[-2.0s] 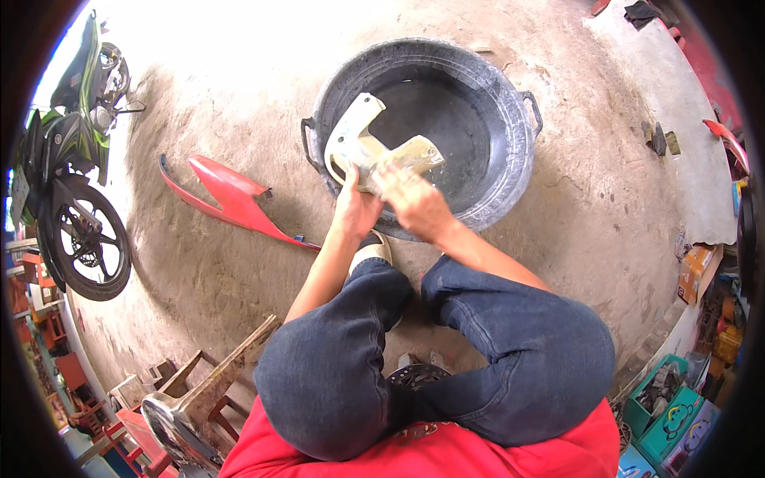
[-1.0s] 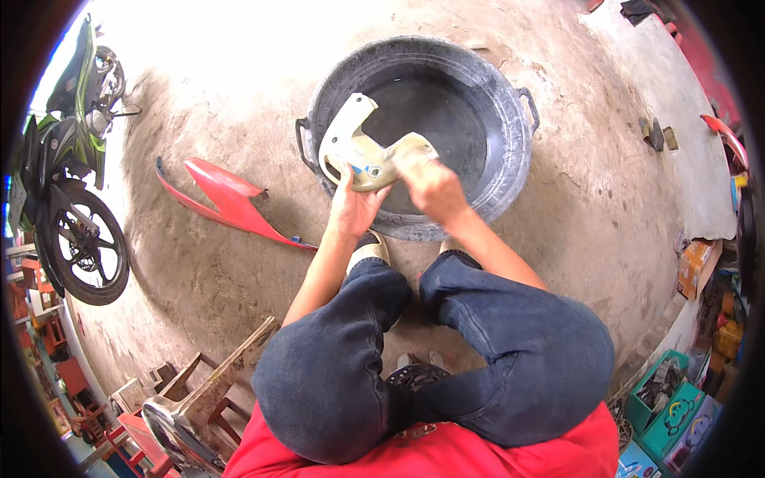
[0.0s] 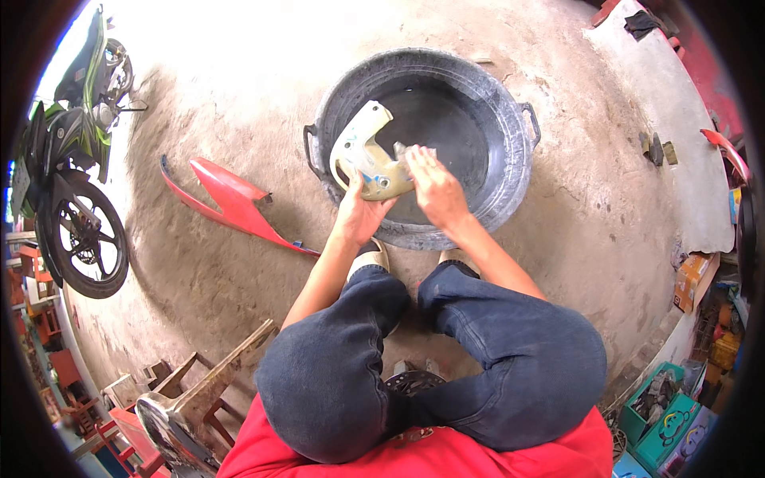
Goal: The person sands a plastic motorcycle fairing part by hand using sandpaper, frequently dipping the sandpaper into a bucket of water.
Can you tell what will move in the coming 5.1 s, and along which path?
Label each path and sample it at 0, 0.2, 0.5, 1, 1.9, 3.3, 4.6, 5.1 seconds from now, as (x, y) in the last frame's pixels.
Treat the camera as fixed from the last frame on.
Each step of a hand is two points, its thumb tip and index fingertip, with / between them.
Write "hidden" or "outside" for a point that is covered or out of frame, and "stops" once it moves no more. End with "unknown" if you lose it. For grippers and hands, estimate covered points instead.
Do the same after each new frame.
small gray sandpaper piece: (402, 153) (395, 160) (385, 171) (369, 190) (364, 191) (393, 155) (376, 183) (390, 153)
right hand: (409, 183)/(403, 159) (405, 185)/(398, 161) (399, 191)/(389, 168) (400, 198)/(390, 177) (391, 203)/(378, 182) (400, 187)/(392, 164) (394, 201)/(381, 178) (394, 181)/(389, 158)

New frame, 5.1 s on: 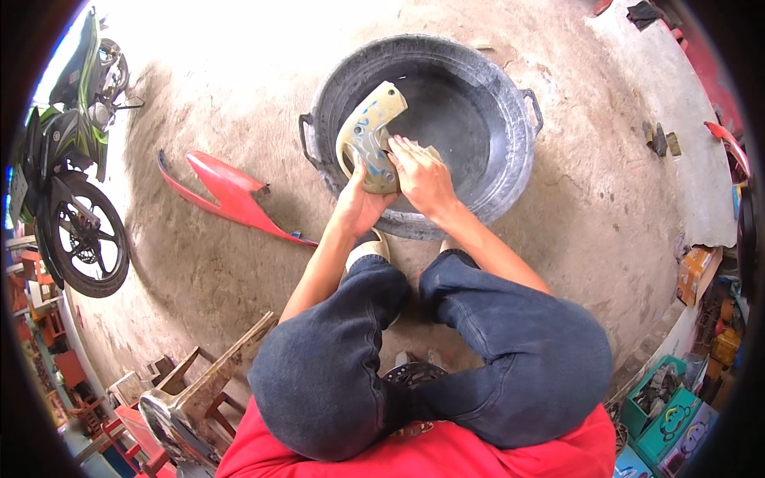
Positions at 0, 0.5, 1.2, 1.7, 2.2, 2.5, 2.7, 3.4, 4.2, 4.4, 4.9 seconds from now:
small gray sandpaper piece: (386, 141) (359, 162) (386, 141) (383, 145) (355, 175) (363, 170) (373, 165) (384, 155) (396, 144) (359, 187) (393, 161)
left hand: (355, 158)/(383, 150) (350, 159)/(377, 150) (355, 158)/(380, 150) (354, 160)/(378, 153) (349, 162)/(373, 154) (352, 160)/(378, 153) (353, 160)/(378, 154) (354, 160)/(376, 151) (358, 160)/(382, 152) (352, 159)/(377, 152) (344, 157)/(364, 145)
right hand: (391, 170)/(386, 146) (378, 174)/(374, 151) (396, 172)/(387, 145) (394, 176)/(385, 153) (382, 187)/(373, 163) (392, 182)/(382, 157) (394, 183)/(382, 157) (389, 181)/(380, 157) (402, 175)/(397, 150) (393, 198)/(382, 173) (395, 181)/(388, 158)

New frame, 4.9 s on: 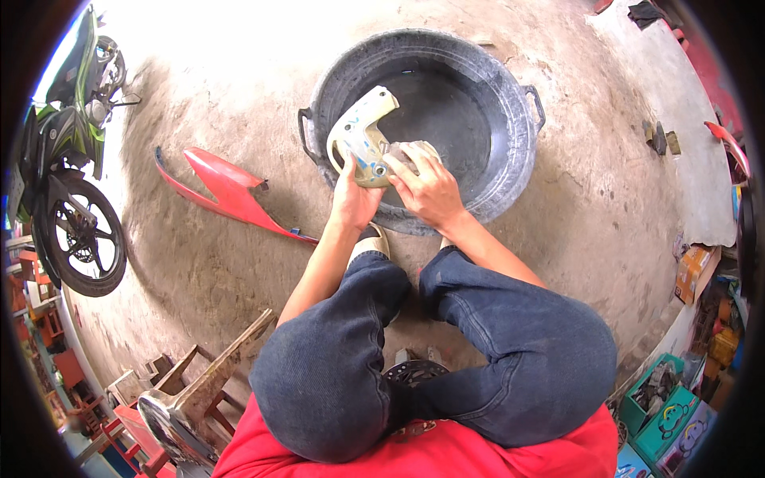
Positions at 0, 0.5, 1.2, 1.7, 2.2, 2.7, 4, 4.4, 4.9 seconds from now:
small gray sandpaper piece: (398, 157) hidden hidden (388, 136) (384, 155) (364, 184) (386, 137) (394, 140) (403, 143)
right hand: (399, 177)/(393, 153) (400, 176)/(396, 148) (390, 185)/(384, 158) (394, 172)/(387, 147) (397, 179)/(389, 152) (392, 193)/(376, 170) (394, 181)/(385, 156) (390, 199)/(377, 176) (406, 176)/(398, 151)

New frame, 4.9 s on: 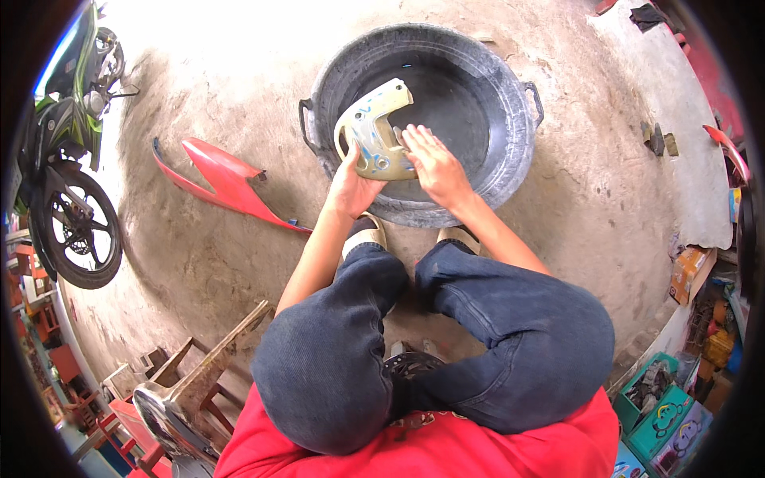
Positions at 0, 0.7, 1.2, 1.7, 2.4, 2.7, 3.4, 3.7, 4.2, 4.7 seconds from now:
small gray sandpaper piece: (399, 136) (362, 178) (396, 139) hidden hidden hidden hidden hidden (371, 160) (370, 161)
right hand: (401, 169)/(394, 144) (390, 190)/(374, 165) (400, 169)/(390, 142) (394, 178)/(383, 152) (398, 182)/(393, 153) (396, 185)/(387, 159) (380, 170)/(377, 142) stops

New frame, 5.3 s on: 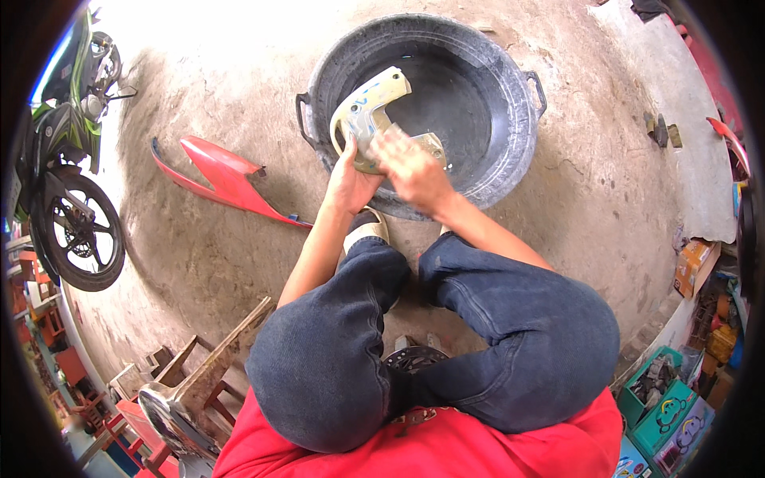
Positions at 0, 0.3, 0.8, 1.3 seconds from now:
small gray sandpaper piece: (372, 153) (374, 150) (393, 122) hidden

